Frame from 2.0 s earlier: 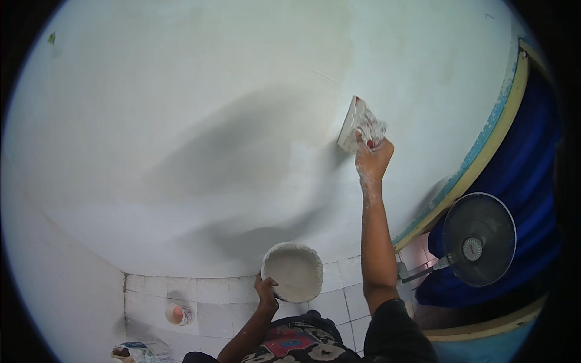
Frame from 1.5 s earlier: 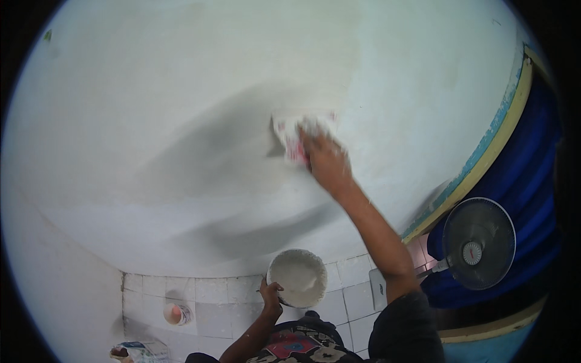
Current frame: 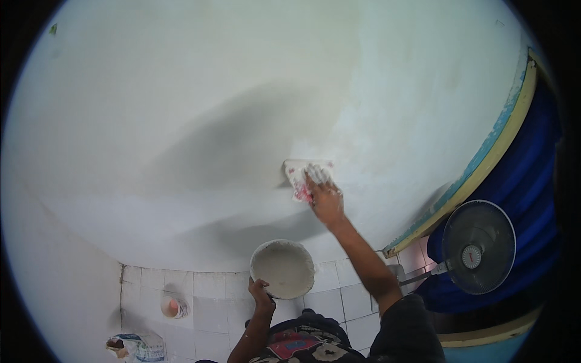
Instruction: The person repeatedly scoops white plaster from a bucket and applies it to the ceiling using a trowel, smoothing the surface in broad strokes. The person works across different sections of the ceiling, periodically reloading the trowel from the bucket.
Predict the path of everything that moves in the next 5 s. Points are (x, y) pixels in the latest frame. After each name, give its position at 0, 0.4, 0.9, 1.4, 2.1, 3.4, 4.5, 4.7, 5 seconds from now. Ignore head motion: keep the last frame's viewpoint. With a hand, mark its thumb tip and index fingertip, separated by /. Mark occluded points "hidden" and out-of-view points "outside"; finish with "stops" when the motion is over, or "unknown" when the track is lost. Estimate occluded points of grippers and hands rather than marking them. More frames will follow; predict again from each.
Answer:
red plaster-covered scraper trowel: (306, 177) (303, 152) (276, 194) (369, 108) (303, 182) (332, 161) (290, 206) (300, 201) (323, 150)
small bucket of white plaster: (282, 269) (277, 289) (257, 285) (265, 297) (281, 303) (274, 305) (269, 314) (271, 312) (273, 309)
left hand: (263, 283)/(262, 274) (262, 301)/(258, 293) (239, 295)/(238, 283) (249, 309)/(246, 299) (265, 317)/(261, 305) (255, 313)/(254, 305) (252, 324)/(250, 315) (253, 321)/(252, 311) (255, 318)/(253, 308)
right hand: (313, 193)/(308, 166) (296, 168)/(305, 144) (278, 213)/(277, 190) (366, 121)/(367, 104) (313, 197)/(306, 174) (322, 178)/(335, 159) (293, 217)/(288, 202) (306, 211)/(301, 194) (319, 169)/(320, 149)

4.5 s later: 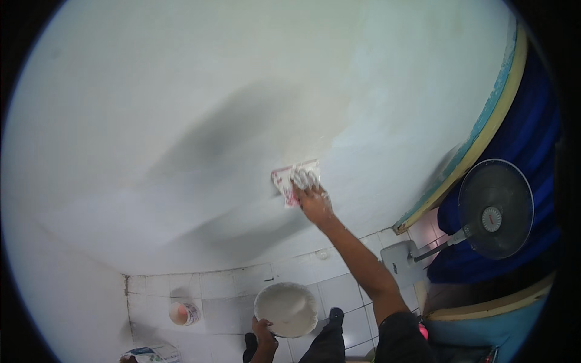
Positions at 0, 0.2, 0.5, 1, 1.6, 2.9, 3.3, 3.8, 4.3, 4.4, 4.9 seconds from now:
red plaster-covered scraper trowel: (296, 181) (307, 173) (329, 108) (303, 169) (349, 76) (307, 135) outside outside (338, 12) (354, 53) outside
small bucket of white plaster: (285, 309) (287, 306) (288, 303) (283, 304) (288, 306) (281, 297) (307, 269) (307, 274) (289, 278) (296, 271) (311, 256)
left hand: (267, 323)/(263, 313) (268, 319)/(265, 308) (269, 316)/(266, 304) (266, 318)/(262, 308) (270, 320)/(267, 310) (263, 311)/(258, 299) (287, 290)/(282, 279) (286, 288)/(281, 276) (268, 292)/(264, 280) (274, 288)/(269, 276) (289, 274)/(284, 262)
right hand: (300, 193)/(292, 177) (315, 184)/(308, 164) (326, 132)/(325, 106) (312, 183)/(306, 162) (348, 103)/(349, 71) (312, 141)/(312, 130) outside outside (354, 30)/(340, 7) (361, 66)/(347, 39) outside

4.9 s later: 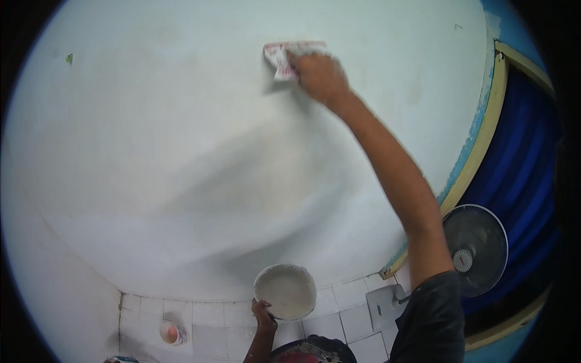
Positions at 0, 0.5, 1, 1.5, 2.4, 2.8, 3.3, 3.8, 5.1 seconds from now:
red plaster-covered scraper trowel: (289, 58) (303, 115) (305, 165) (284, 282) (328, 70) (319, 162) (331, 70) (337, 44) (314, 171)
small bucket of white plaster: (285, 291) (291, 289) (289, 278) (289, 286) (291, 286) (300, 288) (310, 292) (312, 292) (304, 285)
left hand: (266, 304)/(263, 295) (274, 302)/(271, 293) (272, 293)/(269, 281) (269, 299)/(268, 286) (270, 299)/(268, 287) (281, 300)/(278, 289) (292, 304)/(288, 295) (294, 305)/(290, 296) (286, 299)/(284, 289)
right hand: (300, 75)/(287, 62) (325, 120)/(309, 103) (312, 178)/(308, 160) (293, 289)/(291, 280) (332, 91)/(327, 65) (328, 172)/(324, 154) (340, 73)/(342, 70) (346, 62)/(336, 45) (325, 178)/(314, 163)

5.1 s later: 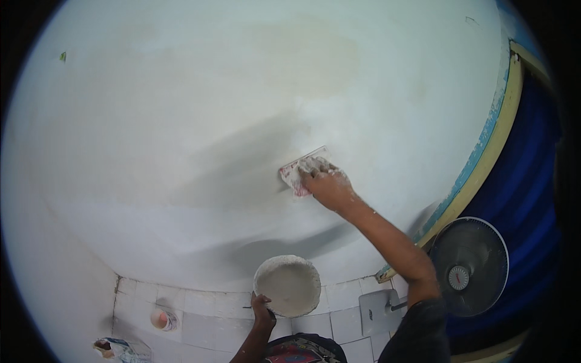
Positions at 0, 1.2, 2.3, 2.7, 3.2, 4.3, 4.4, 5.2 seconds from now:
red plaster-covered scraper trowel: (301, 170) (336, 191) (373, 96) (308, 150) (326, 31) (286, 291) (286, 288) (303, 186)
small bucket of white plaster: (287, 286) (305, 279) (305, 280) (305, 280) (306, 277) (291, 301) stops
left hand: (266, 299)/(266, 287) (287, 295)/(283, 280) (287, 293)/(283, 282) (286, 293)/(282, 284) (288, 294)/(283, 284) (267, 314)/(266, 298) (264, 313)/(263, 299) (271, 313)/(268, 303)
right hand: (313, 179)/(302, 161) (338, 198)/(334, 181) (377, 103)/(376, 89) (312, 164)/(309, 145) (346, 45)/(334, 23) (290, 306)/(288, 295) (292, 297)/(289, 288) (306, 198)/(301, 181)

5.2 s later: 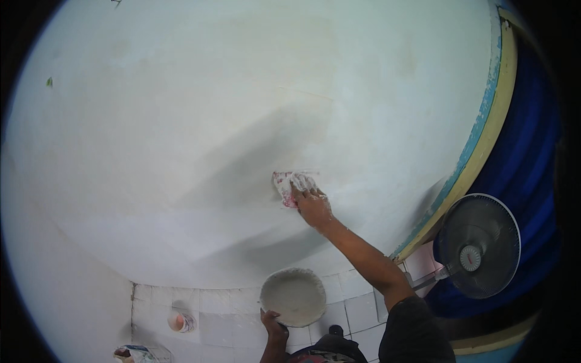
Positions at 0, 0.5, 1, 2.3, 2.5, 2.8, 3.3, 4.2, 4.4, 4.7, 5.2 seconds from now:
red plaster-covered scraper trowel: (293, 186) (305, 70) (290, 149) (310, 50) (305, 106) (306, 222) (276, 284) (260, 298) (258, 315) (277, 301) (291, 280)
small bucket of white plaster: (292, 297) (296, 294) (299, 291) (295, 292) (297, 292) (298, 291) (285, 282) (268, 307) (271, 307) (285, 300) (293, 277)
left hand: (274, 313)/(272, 303) (280, 311)/(274, 297) (281, 307)/(278, 293) (277, 308)/(273, 295) (280, 309)/(275, 296) (279, 308)/(275, 295) (266, 301)/(264, 284) (245, 322)/(246, 304) (249, 322)/(250, 304) (259, 316)/(263, 300) (273, 295)/(276, 282)
right hand: (298, 198)/(291, 181) (326, 83)/(312, 66) (298, 161)/(291, 141) (331, 70)/(315, 52) (318, 122)/(312, 100) (316, 232)/(311, 227) (289, 299)/(282, 284) (271, 314)/(270, 306) (270, 327)/(268, 319) (287, 308)/(282, 298) (303, 284)/(298, 277)

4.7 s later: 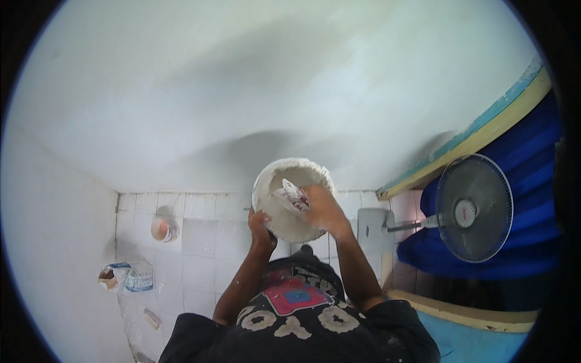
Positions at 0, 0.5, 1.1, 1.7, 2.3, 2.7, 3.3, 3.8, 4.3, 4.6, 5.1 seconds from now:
red plaster-covered scraper trowel: (291, 197) (312, 173) (340, 39) (342, 21) (385, 36) (332, 90) (352, 58) outside (312, 94) (336, 72) (366, 38)
small bucket of white plaster: (294, 200) (305, 176) (305, 143) (288, 180) (303, 182) (306, 187) (303, 185) (309, 189) (299, 203) (295, 188) (298, 166)
left hand: (265, 215)/(269, 198) (283, 192)/(286, 179) (281, 158)/(283, 147) (266, 192)/(265, 182) (282, 194)/(280, 184) (285, 196)/(282, 188) (283, 195)/(281, 186) (291, 205)/(286, 194) (279, 215)/(277, 209) (267, 202)/(269, 194) (271, 176)/(277, 163)
right hand: (302, 206)/(297, 194) (325, 180)/(319, 173) (338, 59)/(342, 34) (340, 33)/(345, 26) (382, 46)/(386, 30) (335, 102)/(332, 82) (353, 72)/(355, 50) (346, 16)/outside (318, 106)/(314, 91) (342, 78)/(346, 80) (365, 59)/(371, 37)

